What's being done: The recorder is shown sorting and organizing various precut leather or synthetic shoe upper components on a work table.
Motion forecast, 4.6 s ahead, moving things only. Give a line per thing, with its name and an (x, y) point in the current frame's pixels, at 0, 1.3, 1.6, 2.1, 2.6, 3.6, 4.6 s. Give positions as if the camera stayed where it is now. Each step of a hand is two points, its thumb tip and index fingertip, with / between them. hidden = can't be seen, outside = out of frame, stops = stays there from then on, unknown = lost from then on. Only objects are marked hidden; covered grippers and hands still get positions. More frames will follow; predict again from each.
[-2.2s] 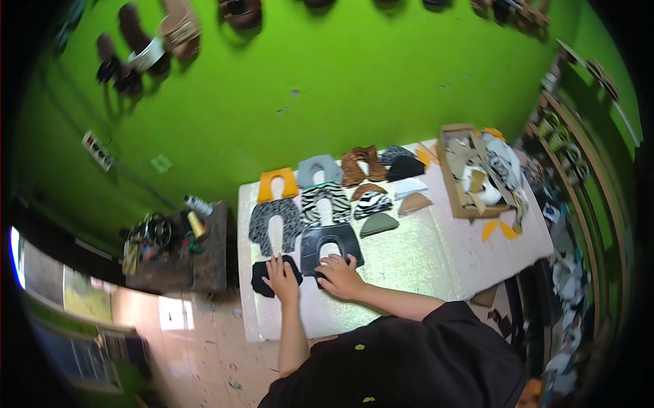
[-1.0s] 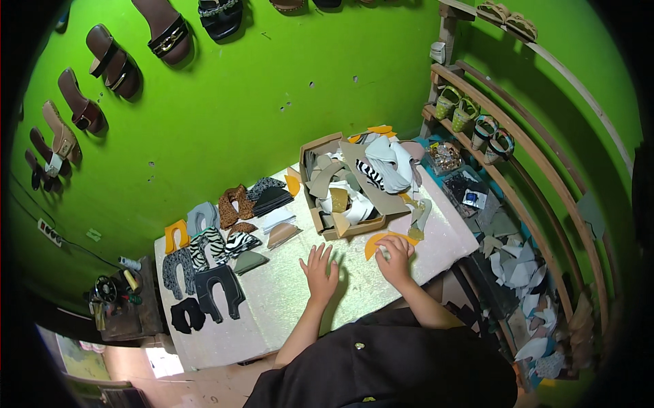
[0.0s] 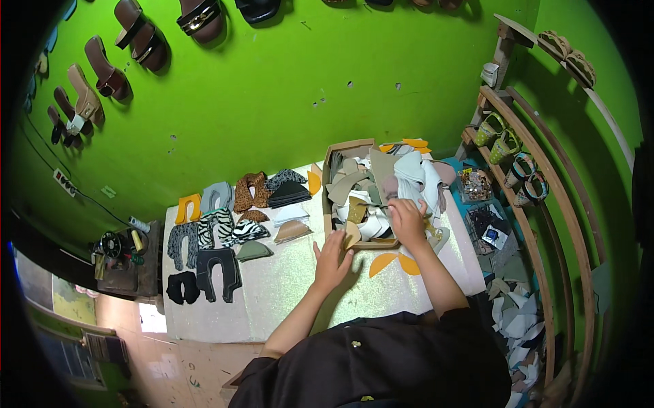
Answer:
zebra-striped U-shaped upper: hidden (259, 270) (217, 247) (219, 222) stops
left hand: (352, 254)/(344, 233) (246, 289)/(241, 280) (212, 268)/(205, 259) (210, 232)/(208, 227) (215, 240)/(210, 233) (328, 271)/(325, 252) (342, 247)/(345, 238)
right hand: (391, 212)/(388, 207) (291, 263)/(286, 255) (244, 251)/(238, 237) (237, 216)/(235, 212) (231, 229)/(230, 218) (355, 264)/(356, 250) (378, 234)/(380, 229)

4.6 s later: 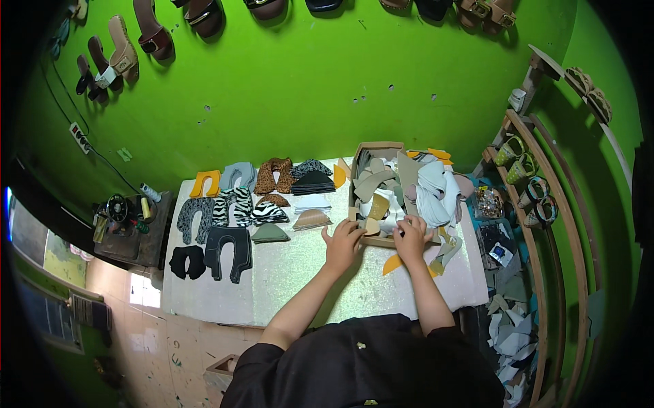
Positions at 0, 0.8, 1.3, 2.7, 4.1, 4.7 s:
olive green U-shaped upper: hidden hidden hidden hidden (394, 203) (430, 201)
bunch of gold pieces with white backing: (379, 211) (380, 216) (383, 217) (375, 220) (368, 218) (375, 227)
left hand: (360, 240)/(365, 232) (359, 255)/(365, 239) (365, 240)/(367, 222) (359, 249)/(363, 237) (361, 243)/(361, 235) (370, 234)/(371, 227)
right hand: (396, 233)/(398, 229) (403, 234)/(409, 224) (377, 252)/(377, 240) (387, 239)/(396, 225) (392, 205)/(392, 201) (444, 185)/(445, 183)

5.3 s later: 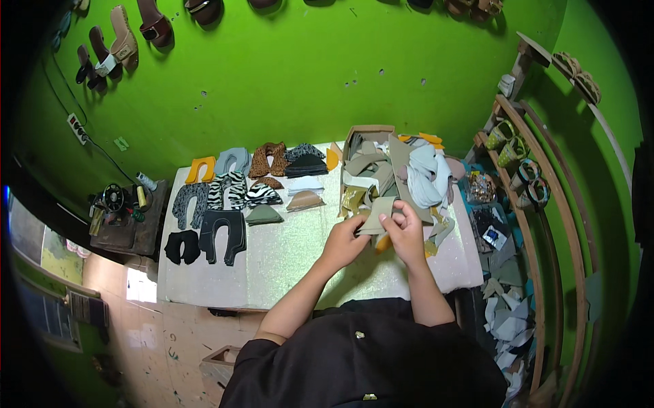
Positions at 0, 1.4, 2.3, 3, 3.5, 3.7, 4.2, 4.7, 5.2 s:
olive green U-shaped upper: (380, 215) (314, 291) (345, 263) (348, 265) (345, 264) (341, 262) (353, 264) stops
left hand: (371, 235)/(369, 216) (299, 280)/(294, 289) (321, 255)/(319, 241) (327, 277)/(330, 270) (329, 264)/(331, 266) (327, 275)/(332, 273) (332, 260)/(332, 253) (341, 281)/(331, 249) (337, 274)/(332, 249)
right hand: (383, 216)/(385, 208) (307, 299)/(316, 297) (347, 283)/(366, 275) (354, 284)/(365, 281) (353, 284)/(363, 276) (341, 289)/(353, 273) (362, 278)/(366, 284) (359, 282)/(360, 287) (351, 283)/(375, 274)

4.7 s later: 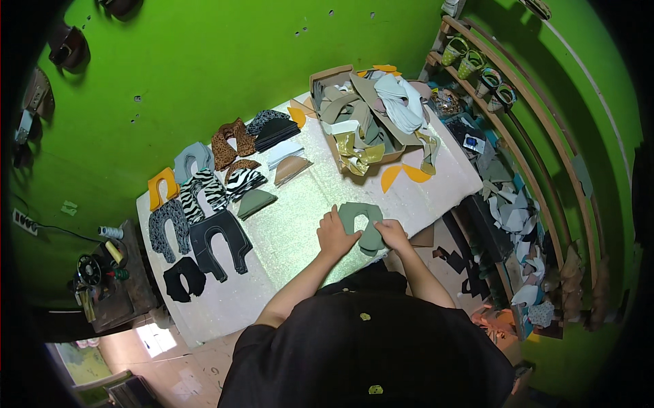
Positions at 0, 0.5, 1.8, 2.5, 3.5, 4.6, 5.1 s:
olive green U-shaped upper: hidden hidden hidden hidden (337, 98) (395, 205) (382, 213)
left hand: (359, 234)/(333, 208) (351, 230)/(334, 207) (351, 213)/(347, 205) (348, 218)/(341, 212) (323, 237)/(315, 226) (381, 227)/(373, 215) (368, 217)/(369, 209)
right hand: (373, 228)/(374, 233) (367, 232)/(384, 214) (369, 213)/(375, 207) (362, 215)/(361, 205) (351, 109)/(351, 101) (394, 186)/(390, 189) (385, 205)/(384, 205)

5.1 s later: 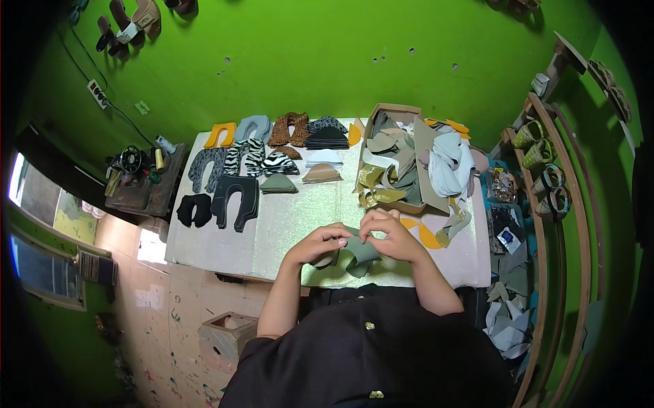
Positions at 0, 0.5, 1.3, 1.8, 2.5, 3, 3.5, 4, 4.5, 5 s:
olive green U-shaped upper: (359, 247) (364, 184) (374, 218) (372, 219) (373, 220) (368, 241) stops
olive green U-shaped upper: hidden hidden hidden hidden hidden (407, 154) (409, 152) (388, 187) (404, 184) (403, 184)
left hand: (345, 243)/(354, 238) (336, 222)/(333, 224) (338, 233)/(336, 229) (334, 242)/(329, 232) (355, 254)/(356, 235) (356, 255)/(357, 236) (354, 252)/(356, 234) (365, 206)/(365, 189) (384, 208)/(385, 186) (376, 203)/(375, 191)
right hand: (367, 242)/(364, 241) (375, 229)/(369, 221) (362, 257)/(369, 262) (368, 256)/(373, 255) (375, 225)/(374, 220) (407, 168)/(412, 160) (409, 147)/(415, 148) (383, 191)/(384, 193) (412, 176)/(413, 175) (417, 169)/(416, 171)

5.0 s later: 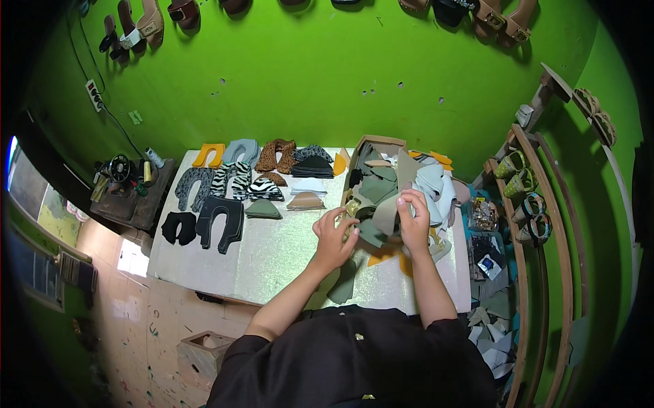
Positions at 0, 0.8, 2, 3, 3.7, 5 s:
olive green U-shaped upper: (384, 215) (323, 245) (334, 263) (336, 262) (345, 269) (347, 269)
left hand: (357, 233)/(357, 222) (306, 252)/(312, 244) (315, 264)/(310, 260) (325, 274)/(317, 249) (335, 270)/(338, 258) (342, 281)/(342, 264)
right hand: (398, 202)/(396, 204) (345, 259)/(347, 252) (351, 268)/(356, 264) (333, 294)/(348, 263) (338, 298)/(361, 286) (372, 263)/(382, 254)

